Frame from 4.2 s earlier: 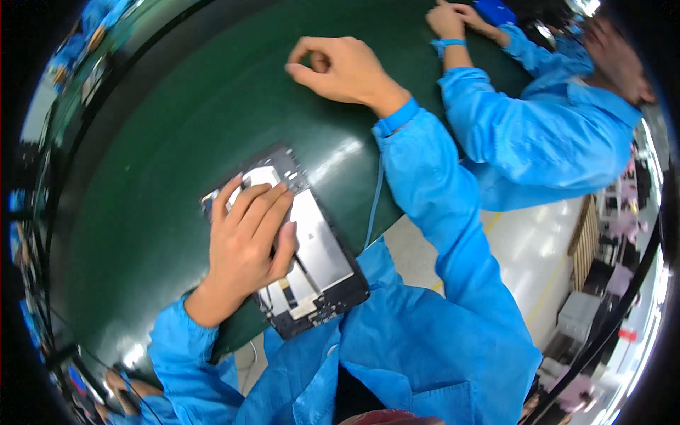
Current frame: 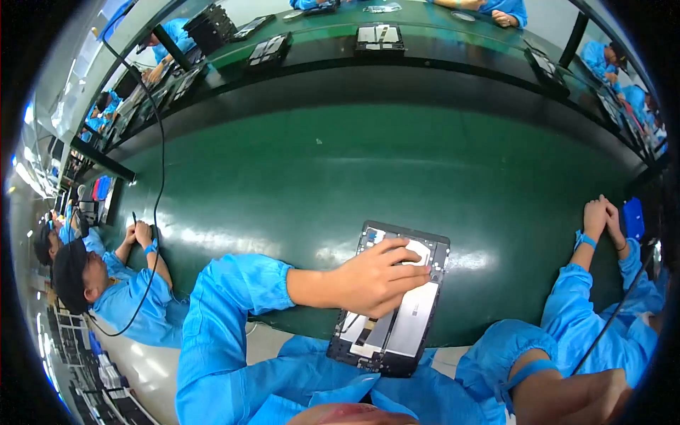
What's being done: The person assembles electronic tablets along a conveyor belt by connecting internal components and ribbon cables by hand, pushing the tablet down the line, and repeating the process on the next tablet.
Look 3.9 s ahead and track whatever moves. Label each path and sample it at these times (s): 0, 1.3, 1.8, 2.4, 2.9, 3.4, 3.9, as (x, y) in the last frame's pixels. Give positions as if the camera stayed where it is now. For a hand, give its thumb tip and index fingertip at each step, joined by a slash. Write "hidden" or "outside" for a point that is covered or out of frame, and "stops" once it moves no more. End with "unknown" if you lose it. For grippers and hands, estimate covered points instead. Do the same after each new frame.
left hand: (392, 290)/(424, 273) (400, 279)/(421, 273) (397, 280)/(421, 272) (395, 279)/(422, 272) (399, 281)/(423, 274) (393, 262)/(415, 260) (338, 310)/(345, 305)

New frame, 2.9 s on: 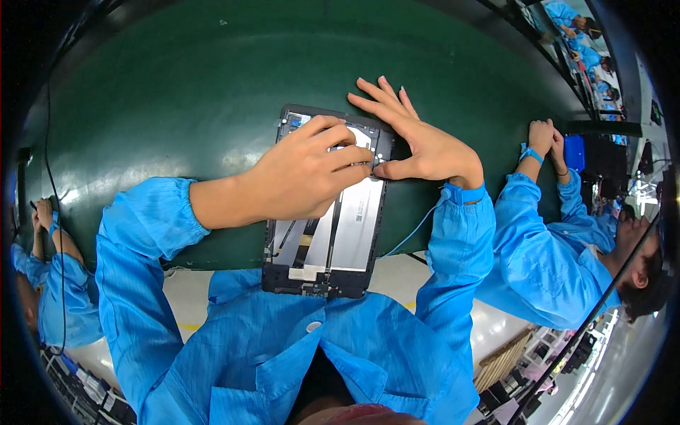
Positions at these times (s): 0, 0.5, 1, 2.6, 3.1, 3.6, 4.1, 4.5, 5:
open black tablet with exposed silver panel and ribbon cables: (327, 201) (327, 203) (323, 204) (314, 201) stops
left hand: (332, 179)/(362, 169) (325, 157)/(354, 152) (264, 227)/(271, 220) (269, 272)/(254, 248) (265, 257)/(260, 216) (258, 271)/(259, 216) (257, 275)/(266, 217) (259, 276)/(265, 222) (265, 276)/(266, 223)
right hand: (379, 176)/(353, 99) (379, 166)/(353, 103) (371, 115)/(358, 93) (310, 202)/(296, 197) (306, 188)/(297, 182) (312, 186)/(305, 180) (309, 183)/(305, 176) stops

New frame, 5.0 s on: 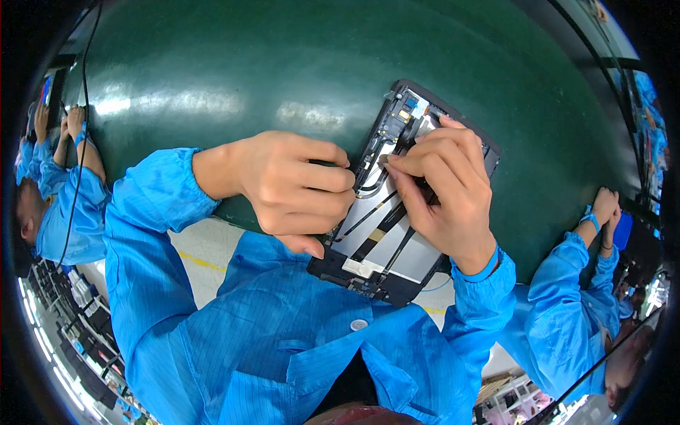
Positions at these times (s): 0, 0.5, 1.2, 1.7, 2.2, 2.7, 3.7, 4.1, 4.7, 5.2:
left hand: (319, 261)/(334, 200) (328, 243)/(334, 189) (337, 248)/(334, 194) (336, 243)/(328, 189) (321, 233)/(340, 172) (330, 195)/(347, 153) (341, 188)/(355, 154) (333, 200)/(356, 162) (337, 190)/(356, 159) (337, 182)/(356, 157)
right hand: (395, 172)/(399, 166) (395, 174)/(396, 165) (396, 173)/(397, 164) (400, 173)/(399, 163) (389, 164)/(394, 157) (379, 162)/(386, 158) (387, 161)/(394, 158) stops

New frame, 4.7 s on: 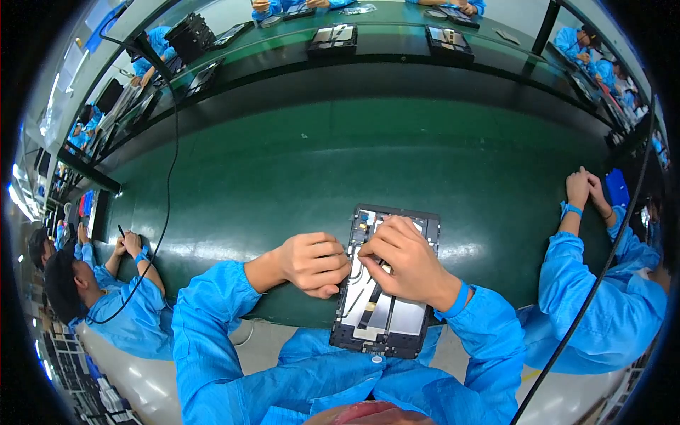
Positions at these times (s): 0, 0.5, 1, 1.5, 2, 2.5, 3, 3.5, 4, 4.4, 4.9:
left hand: (338, 285)/(347, 265) (337, 280)/(347, 263) (342, 275)/(344, 265) (338, 269)/(344, 257) (342, 269)/(345, 257) (335, 272)/(345, 257) (335, 272)/(343, 259) (337, 275)/(343, 259) stops
right hand: (366, 260)/(368, 255) (366, 261)/(367, 255) (366, 260)/(367, 254) (362, 257)/(359, 249) (363, 253)/(347, 241) (362, 255)/(363, 252) (361, 257)/(352, 252) (364, 255)/(356, 252) (357, 253)/(355, 245) (361, 254)/(357, 244) (356, 248)/(356, 241)

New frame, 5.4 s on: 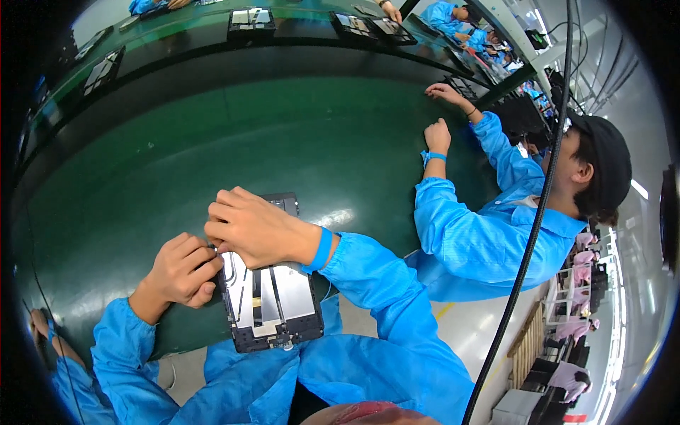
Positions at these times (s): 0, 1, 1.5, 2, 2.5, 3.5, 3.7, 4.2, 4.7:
right hand: (223, 251)/(222, 239) (224, 249)/(225, 244) (225, 251)/(225, 246) (234, 248)/(230, 241) (236, 247)/(228, 239) (238, 245)/(229, 237) (242, 247)/(231, 237) stops

